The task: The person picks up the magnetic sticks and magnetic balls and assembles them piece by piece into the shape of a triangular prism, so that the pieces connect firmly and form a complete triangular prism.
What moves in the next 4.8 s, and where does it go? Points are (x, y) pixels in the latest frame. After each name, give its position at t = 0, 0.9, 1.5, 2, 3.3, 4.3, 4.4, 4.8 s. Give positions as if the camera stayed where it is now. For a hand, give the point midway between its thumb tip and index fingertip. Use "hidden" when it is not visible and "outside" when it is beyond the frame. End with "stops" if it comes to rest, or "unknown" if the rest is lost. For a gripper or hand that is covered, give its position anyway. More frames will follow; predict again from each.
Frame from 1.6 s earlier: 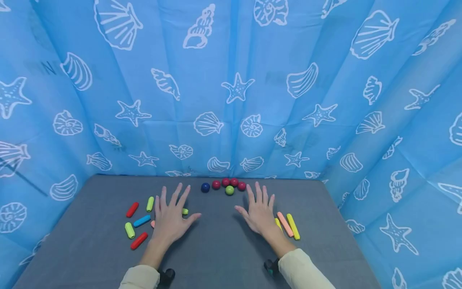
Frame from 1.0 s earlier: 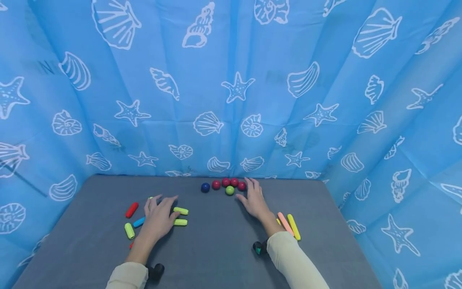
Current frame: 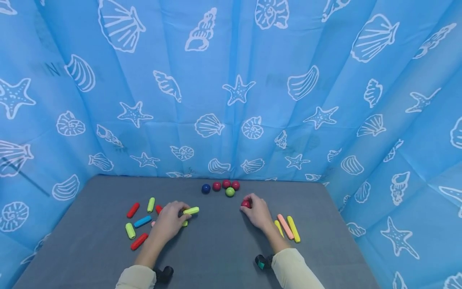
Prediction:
short lime green stick: (191, 211) (224, 227) stops
red magnetic ball: (246, 205) (237, 225) stops
dark blue magnetic ball: (206, 189) (206, 189) (206, 188) (206, 188) (214, 224) stops
short lime green stick: (185, 223) (185, 223) (185, 223) (185, 223) (185, 223) (187, 211) (191, 206) (214, 204)
left hand: (195, 214) (228, 228) (209, 190) (212, 186) (219, 226) (191, 210) (194, 206) (218, 206)
right hand: (247, 204) (238, 226) stops

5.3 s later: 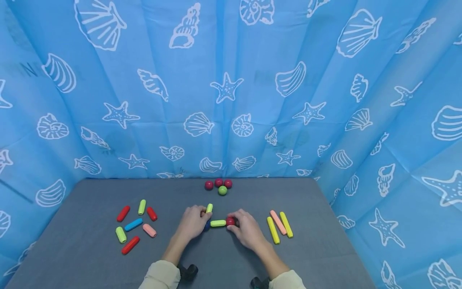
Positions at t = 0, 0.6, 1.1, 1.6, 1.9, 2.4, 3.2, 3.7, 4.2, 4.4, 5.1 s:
short lime green stick: (218, 223) (213, 223) (213, 225) (212, 227) (212, 227) (210, 218) (210, 213) stops
red magnetic ball: (231, 222) (226, 225) (226, 226) (225, 230) (224, 233) (209, 230) (204, 226) stops
dark blue magnetic ball: (206, 226) (201, 221) (201, 221) (201, 222) (201, 219) (212, 207) (216, 202) stops
short lime green stick: (209, 210) (206, 211) (206, 210) (208, 212) (212, 212) (222, 212) stops
lime green magnetic ball: (222, 190) (222, 190) (223, 199) (217, 202) (222, 205) (233, 219) stops
short red stick: (152, 214) (152, 214) (152, 214) (152, 214) (152, 214) (152, 214) (152, 215) (206, 211) (219, 222) stops
left hand: (214, 212) (210, 220) (209, 221) (210, 221) (209, 216) (216, 229) (158, 213) (209, 214) (222, 222) (213, 224) (202, 223)
right hand: (232, 223) (224, 208) (225, 199) (221, 201) (223, 205) (234, 219) stops

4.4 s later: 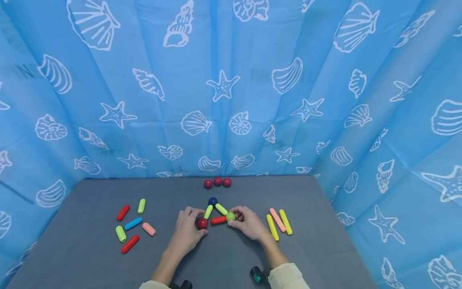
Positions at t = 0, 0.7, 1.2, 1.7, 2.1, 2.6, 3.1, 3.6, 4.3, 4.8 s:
dark blue magnetic ball: (213, 201) (213, 201) (213, 201) (213, 201) (213, 201) (213, 201) (213, 201) (213, 201) (213, 201) (225, 204)
lime green magnetic ball: (230, 218) (230, 218) (230, 218) (230, 218) (230, 218) (230, 218) (230, 218) (230, 218) (230, 218) (226, 228)
short pink stick: (149, 229) (149, 229) (152, 230) (194, 211) (205, 214) (205, 214) (205, 214) (205, 214) (205, 211) (204, 209)
red magnetic ball: (208, 184) (208, 184) (208, 184) (208, 184) (208, 184) (208, 184) (208, 184) (199, 188) (203, 207) (204, 200)
left hand: (212, 223) (201, 221) (159, 228) (202, 214) (213, 216) (205, 189) (215, 184) (205, 188) (210, 212) (210, 216)

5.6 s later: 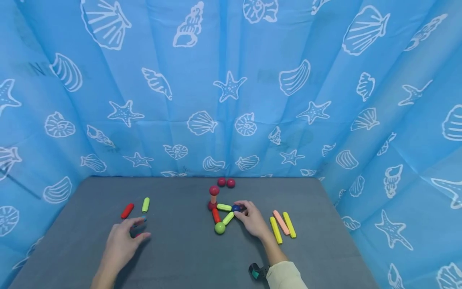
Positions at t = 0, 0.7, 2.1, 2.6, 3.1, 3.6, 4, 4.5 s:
short lime green stick: (224, 207) (224, 207) (224, 207) (215, 205) (208, 205) stops
red magnetic ball: (212, 206) (212, 206) (213, 205) (203, 210) hidden hidden hidden hidden
dark blue magnetic ball: (236, 209) (236, 209) (235, 208) (225, 200) (213, 196) stops
short lime green stick: (228, 218) (228, 218) (228, 218) (225, 208) (218, 205) stops
lime green magnetic ball: (219, 228) (219, 228) (221, 228) (225, 223) (224, 217) stops
short pink stick: (214, 199) (214, 199) (213, 198) (204, 205) (200, 212) stops
red magnetic ball: (214, 190) (214, 190) (214, 190) (203, 196) (199, 202) stops
short red stick: (142, 234) (150, 225) (220, 222) (225, 216) (225, 210) stops
red magnetic ball: (231, 183) (231, 183) (231, 183) (231, 183) (231, 183) (235, 190) (228, 202) (229, 202)
left hand: (153, 227) (160, 225) (216, 201) (211, 210) (207, 218) stops
right hand: (239, 208) (239, 208) (234, 219) (229, 223) (235, 189) (239, 190) (232, 204) (239, 208)

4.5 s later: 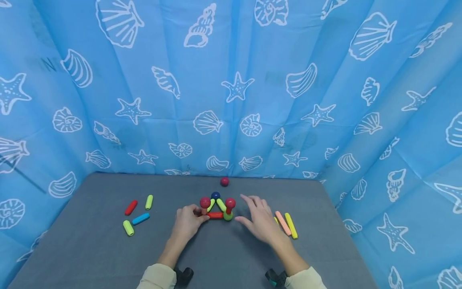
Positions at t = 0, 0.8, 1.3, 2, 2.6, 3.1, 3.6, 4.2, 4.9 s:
long yellow stick: (276, 220) (264, 227) (243, 184) (219, 202) (220, 207) stops
short lime green stick: (149, 201) (149, 201) (149, 201) (149, 201) (149, 201) (149, 201) (150, 199) (188, 183) (221, 198)
left hand: (210, 216) (213, 216) (214, 215) (214, 216) (213, 216) (212, 217) (157, 197) (192, 185) (226, 199)
right hand: (243, 208) (268, 224) (245, 184) (222, 204) (225, 200) (229, 213) stops

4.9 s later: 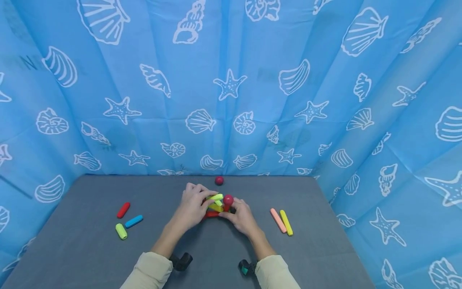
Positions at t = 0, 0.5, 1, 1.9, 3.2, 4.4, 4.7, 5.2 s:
dark blue magnetic ball: (211, 194) (211, 194) (221, 203) (215, 235) (217, 230) (217, 230) (214, 230) (209, 231)
short lime green stick: (219, 203) hidden hidden (206, 224) (210, 219) (207, 218) (206, 218) (201, 219)
lime green magnetic ball: hidden hidden (216, 227) hidden (203, 209) (203, 209) (200, 210) hidden
short pink stick: hidden hidden (200, 203) (224, 208) (229, 202) (229, 202) (223, 200) (218, 200)
red magnetic ball: (202, 200) (202, 200) (202, 194) (225, 201) (230, 193) (230, 193) (224, 191) (219, 191)
short red stick: (227, 208) (227, 208) (217, 222) (198, 210) (205, 203) (205, 203) (199, 204) (194, 205)
red magnetic ball: (228, 200) (228, 200) (219, 213) (197, 202) (205, 195) (205, 195) (199, 196) (193, 197)
long yellow stick: (216, 208) (216, 208) (210, 213) (210, 209) (215, 202) (215, 202) (211, 201) (206, 202)
short lime green stick: (215, 197) (215, 200) (210, 203) (211, 201) (218, 194) (218, 194) (212, 193) (206, 194)
short blue stick: (134, 221) (134, 221) (134, 221) (134, 221) (137, 220) (217, 222) (215, 222) (210, 224)
left hand: (221, 199) (213, 196) (209, 216) (207, 212) (146, 218) (221, 222) (201, 207) (201, 207)
right hand: (224, 210) (225, 210) (222, 220) (230, 215) (229, 207) (228, 206) (224, 206) (229, 190)

